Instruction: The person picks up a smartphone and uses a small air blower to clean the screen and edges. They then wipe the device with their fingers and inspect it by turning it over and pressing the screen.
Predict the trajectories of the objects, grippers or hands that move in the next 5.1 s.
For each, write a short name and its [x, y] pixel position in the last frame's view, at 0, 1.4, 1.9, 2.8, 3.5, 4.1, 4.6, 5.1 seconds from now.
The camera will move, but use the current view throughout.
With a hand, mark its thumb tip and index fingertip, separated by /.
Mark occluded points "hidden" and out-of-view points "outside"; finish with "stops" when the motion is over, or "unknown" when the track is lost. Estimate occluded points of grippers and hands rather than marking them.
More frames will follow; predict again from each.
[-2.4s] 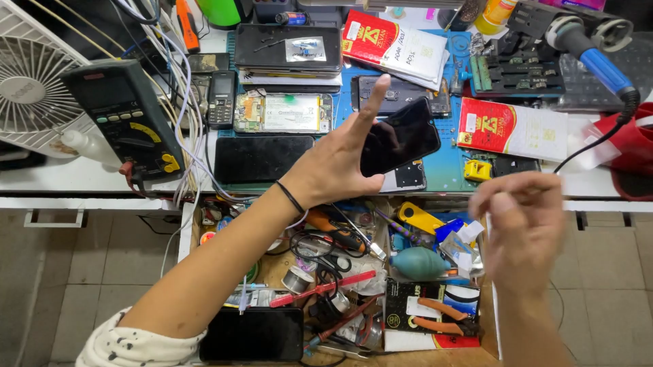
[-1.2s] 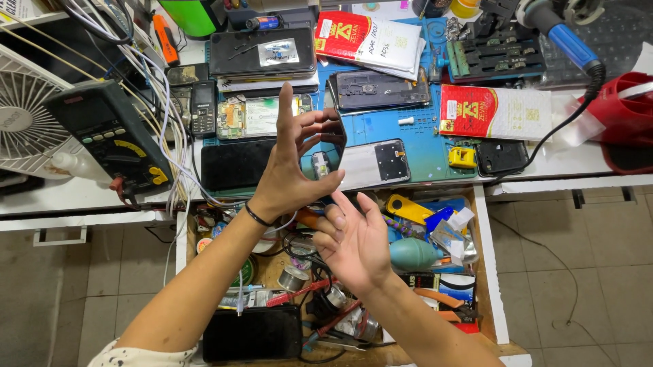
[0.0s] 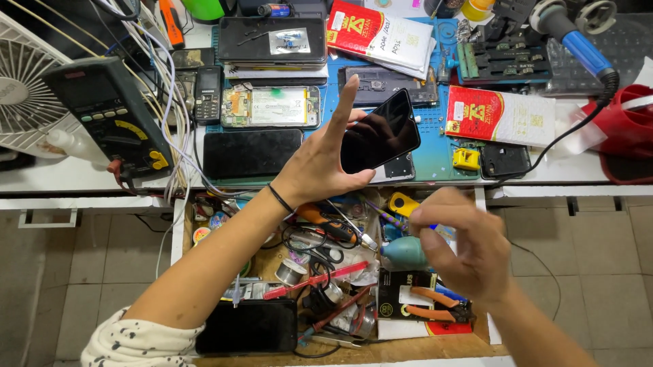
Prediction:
black smartphone screen panel: [377, 133] [381, 148] [375, 151] [369, 154] [365, 156] [361, 157] stops
left hand: [372, 170]/[354, 87] [276, 174]/[286, 128] [292, 203]/[296, 181] [292, 223]/[299, 180] [289, 222]/[300, 181] [288, 216]/[320, 176] [291, 214]/[319, 175] [304, 208]/[309, 167]
right hand: [424, 227]/[417, 218] [401, 172]/[377, 140] [398, 177]/[374, 144] [395, 179]/[370, 148] [392, 179]/[369, 151] [386, 181]/[365, 153] stops

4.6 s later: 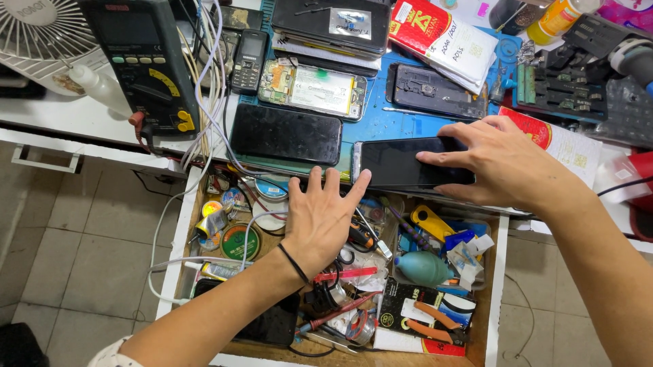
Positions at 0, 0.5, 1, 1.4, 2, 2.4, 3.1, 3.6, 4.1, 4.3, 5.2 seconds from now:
black smartphone screen panel: [415, 163] [416, 163] [428, 161] [441, 161] [455, 146] [454, 135] stops
teal rubber air blower: [423, 269] [423, 269] [423, 269] [423, 269] [423, 269] [423, 269] [559, 215] [505, 134] [503, 142] [505, 140] [497, 143]
left hand: [330, 205]/[365, 170] [347, 202]/[363, 161] [410, 192]/[450, 106] [414, 187]/[467, 105] [437, 182]/[461, 90] [424, 170]/[456, 84] [426, 168]/[458, 77] [424, 168]/[454, 71] [423, 171]/[452, 73] stops
right hand: [440, 192]/[421, 159] [440, 193]/[422, 158] [446, 194]/[429, 159] [450, 192]/[434, 149] [572, 256]/[554, 259] [420, 290]/[426, 250] [595, 225]/[593, 195] [512, 119]/[523, 128] [505, 127]/[512, 140] [503, 132]/[512, 128] [492, 128]/[501, 145]

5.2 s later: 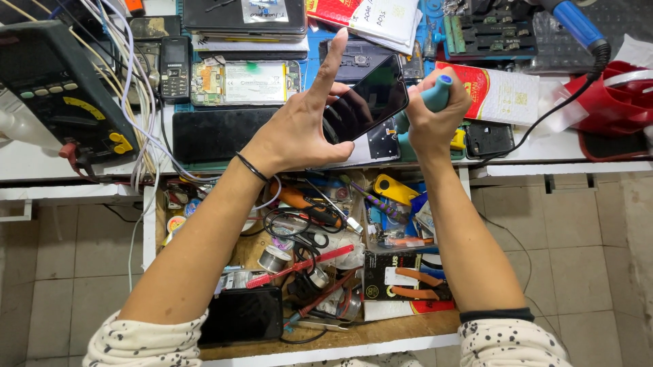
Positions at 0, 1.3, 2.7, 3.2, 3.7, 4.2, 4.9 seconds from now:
right hand: [412, 85]/[423, 100] [411, 86]/[422, 88] [412, 86]/[429, 95] [410, 86]/[418, 87] [405, 83]/[421, 98] [408, 82]/[417, 84] [401, 85]/[414, 83]

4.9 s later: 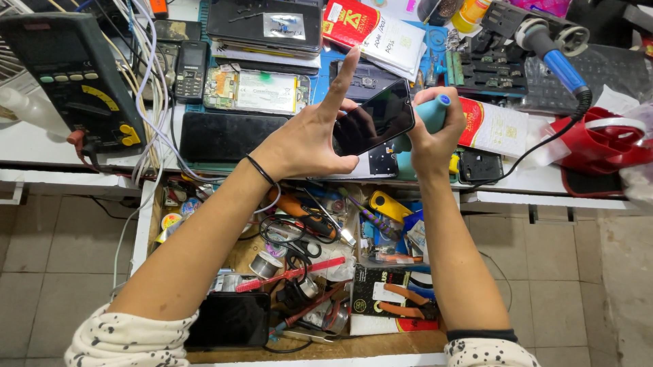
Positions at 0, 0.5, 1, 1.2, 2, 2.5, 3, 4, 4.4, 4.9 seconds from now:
black smartphone screen panel: [371, 119] [371, 121] [372, 123] [373, 123] [375, 125] [376, 132] [378, 137] [362, 150] stops
teal rubber air blower: [430, 117] [430, 120] [427, 120] [427, 121] [350, 279] [341, 283] stops
left hand: [355, 161]/[355, 56] [354, 160]/[355, 57] [354, 161]/[356, 58] [355, 161]/[357, 58] [359, 163]/[353, 66] [362, 166]/[352, 66] [361, 172]/[358, 70] [285, 207]/[302, 167] [290, 213]/[311, 170] [276, 203]/[315, 167]
right hand: [407, 107]/[419, 107] [409, 105]/[422, 119] [402, 107]/[417, 114] [399, 106]/[418, 123] [319, 311]/[330, 279] [368, 168]/[364, 133] [379, 170]/[360, 133] [378, 176]/[356, 142] [374, 179]/[354, 145] [376, 180]/[356, 148]

